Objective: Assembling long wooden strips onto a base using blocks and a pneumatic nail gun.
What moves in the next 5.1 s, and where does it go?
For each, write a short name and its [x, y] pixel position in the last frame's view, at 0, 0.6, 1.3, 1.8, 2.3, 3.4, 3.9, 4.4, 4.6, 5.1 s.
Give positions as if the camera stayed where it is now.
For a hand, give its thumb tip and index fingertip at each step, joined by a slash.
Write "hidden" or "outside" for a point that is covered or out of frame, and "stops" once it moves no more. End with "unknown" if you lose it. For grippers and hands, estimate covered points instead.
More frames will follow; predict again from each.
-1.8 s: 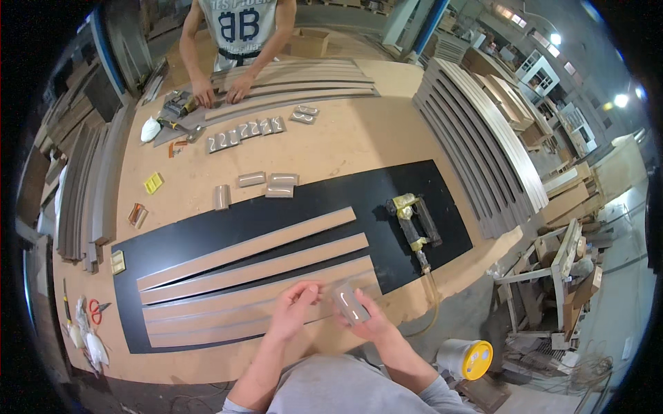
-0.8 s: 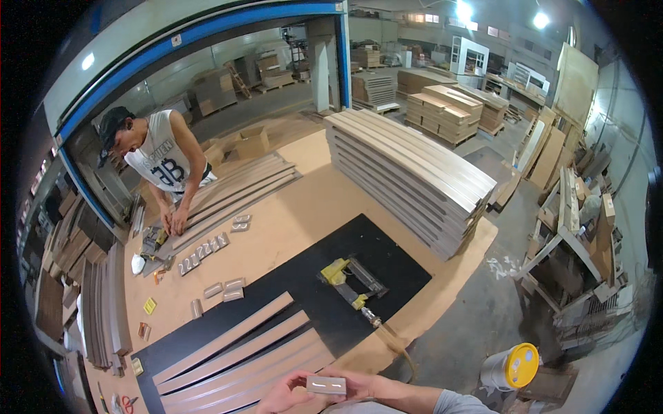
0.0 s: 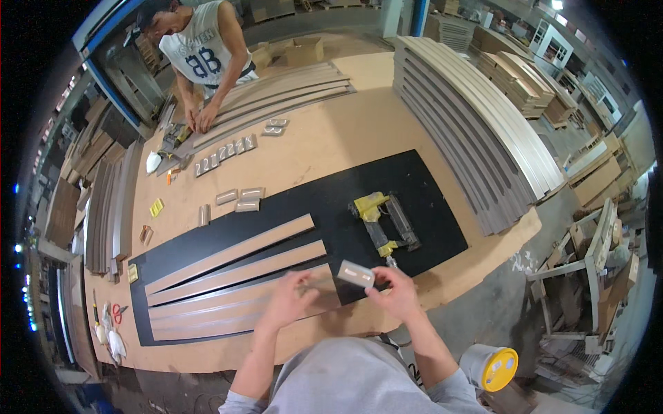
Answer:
yellow pneumatic nail gun: [383, 223] [383, 223] [383, 223] [383, 223] [383, 223] [383, 223] [383, 223] [384, 217] [373, 214] [380, 214]
small brown spacer block: [356, 274] [359, 258] [332, 264] [331, 264] [333, 263] [327, 275] [322, 273] hidden hidden hidden
long tan wooden strip: [238, 295] [241, 293] [239, 291] [240, 288] [240, 289] [235, 291] [233, 288] [249, 284] [230, 293] [225, 294]
left hand: [316, 294]/[312, 276] [315, 280]/[310, 264] [310, 281]/[307, 260] [312, 279]/[310, 260] [311, 281]/[311, 260] [306, 282]/[303, 263] [305, 280]/[302, 261] [310, 280]/[305, 262] [308, 280]/[302, 263] [321, 276]/[316, 261]
right hand: [368, 290]/[373, 273] [371, 273]/[378, 254] [335, 275]/[331, 256] [333, 275]/[328, 256] [333, 274]/[330, 258] [326, 283]/[328, 268] [324, 281]/[326, 265] [377, 230]/[389, 209] [358, 233]/[376, 201] [383, 227]/[393, 185]

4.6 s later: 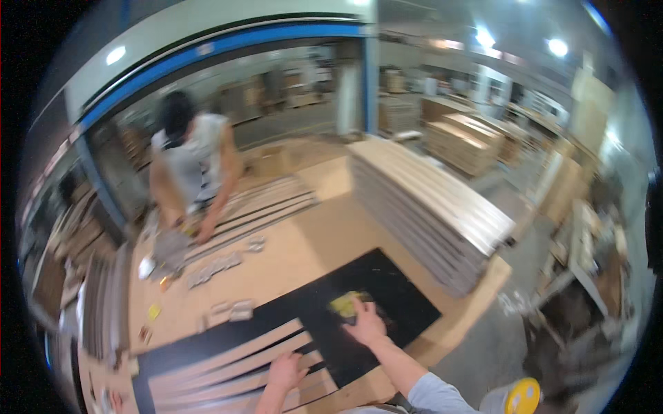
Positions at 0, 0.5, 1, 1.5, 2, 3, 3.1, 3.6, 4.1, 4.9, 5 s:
yellow pneumatic nail gun: [355, 309] [362, 308] [363, 340] [337, 350] [340, 353] [317, 355] [317, 355] [321, 358] [362, 326] [375, 326] [378, 328]
right hand: [346, 328]/[357, 299] [367, 319]/[369, 282] [359, 345]/[350, 324] [333, 358]/[322, 341] [335, 363]/[325, 345] [312, 367]/[306, 351] [310, 367]/[306, 351] [313, 370]/[310, 352] [356, 336]/[360, 308] [357, 345]/[359, 326] [355, 345]/[357, 325]

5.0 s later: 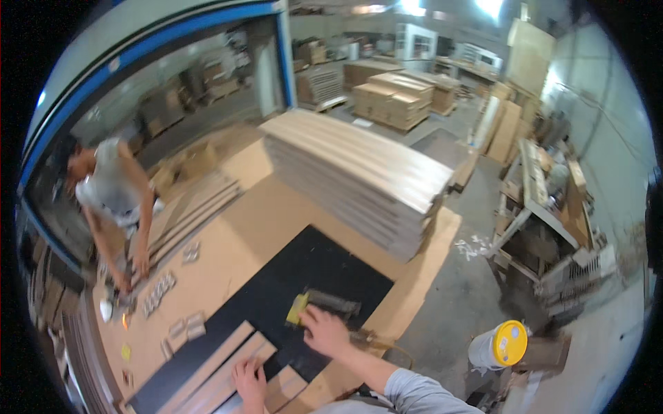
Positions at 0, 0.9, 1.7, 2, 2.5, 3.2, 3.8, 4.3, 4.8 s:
long tan wooden strip: [271, 388] [271, 388] [271, 388] [271, 388] [271, 388] [271, 388] [271, 388] outside outside
long tan wooden strip: [280, 400] [280, 400] [280, 400] [280, 400] [280, 400] [280, 400] [280, 400] [280, 400] outside
left hand: [262, 371]/[255, 361] [267, 369]/[257, 358] [276, 371]/[264, 359] [278, 373]/[265, 361] [282, 373]/[269, 360] [285, 374]/[273, 363] [258, 381]/[252, 372] [274, 402]/[262, 389] [276, 397]/[267, 386]
right hand: [309, 333]/[303, 313] [308, 331]/[302, 311] [314, 332]/[308, 312] [314, 327]/[308, 309] [317, 328]/[312, 310] [318, 327]/[313, 309] stops

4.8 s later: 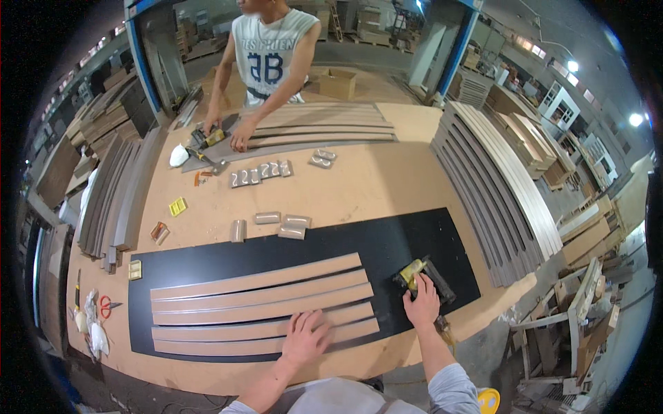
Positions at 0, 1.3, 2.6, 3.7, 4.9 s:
small brown spacer block: [291, 233] [291, 233] [345, 353] [405, 330] [377, 328]
left hand: [328, 337]/[329, 323] [292, 248]/[280, 225] [338, 341]/[339, 343] [354, 342]/[354, 325] [351, 344]/[352, 325]
right hand: [409, 293]/[418, 275] [411, 295]/[419, 277] [356, 356]/[360, 337] [405, 340]/[415, 324] [373, 340]/[373, 322]

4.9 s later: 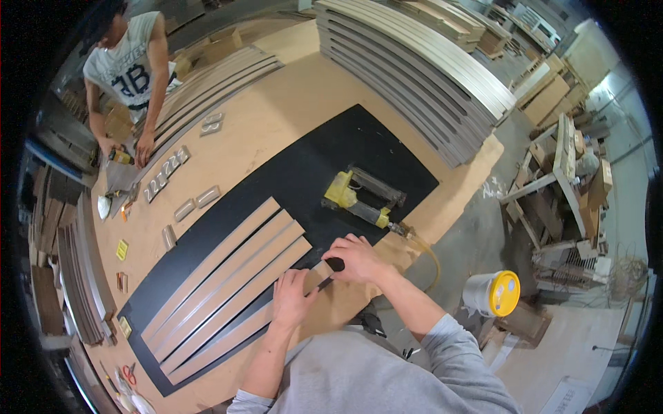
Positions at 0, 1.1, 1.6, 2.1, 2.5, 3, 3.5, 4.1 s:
yellow pneumatic nail gun: [363, 197] [363, 197] [364, 196] [376, 242] [357, 265] [365, 272] [345, 279] [340, 278]
small brown spacer block: [333, 265] [319, 286] hidden hidden hidden hidden hidden hidden
right hand: [337, 278]/[328, 259] [328, 291]/[329, 271] [349, 215]/[349, 187] [357, 250]/[349, 223] [338, 278]/[328, 252] [343, 285]/[337, 255] [325, 294]/[317, 263] [317, 294]/[309, 263]

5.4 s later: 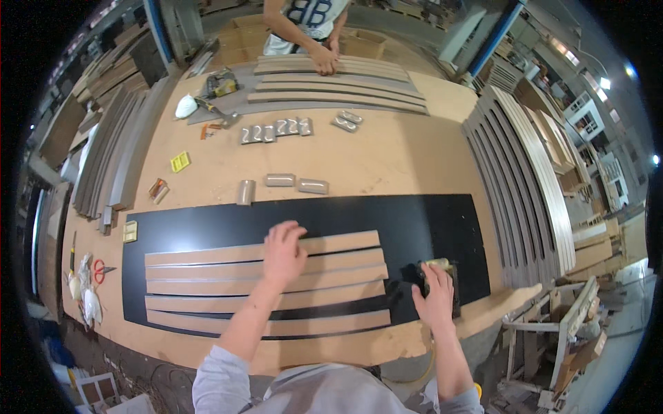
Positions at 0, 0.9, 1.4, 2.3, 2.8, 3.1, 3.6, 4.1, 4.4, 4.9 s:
small brown spacer block: [246, 193] [359, 295] [246, 198] [240, 180] stops
small brown spacer block: [313, 186] [313, 186] [313, 186] [321, 198] [355, 318] [392, 310] [400, 295] [383, 290] stops
left hand: [300, 247]/[302, 230] [357, 317]/[339, 275] [248, 211]/[229, 193] [311, 209]/[311, 191] [346, 329]/[352, 310] [350, 311]/[355, 292] [356, 303]/[360, 281] [356, 303]/[360, 283] [357, 302]/[362, 282] [352, 302]/[357, 282]
right hand: [419, 289]/[429, 264] [359, 302]/[359, 283] [408, 318]/[417, 305] [406, 319]/[416, 306] [365, 332]/[370, 314] [396, 326]/[406, 310] [408, 309]/[416, 294] [382, 301]/[381, 281] [379, 300]/[377, 282] [375, 299]/[375, 281]

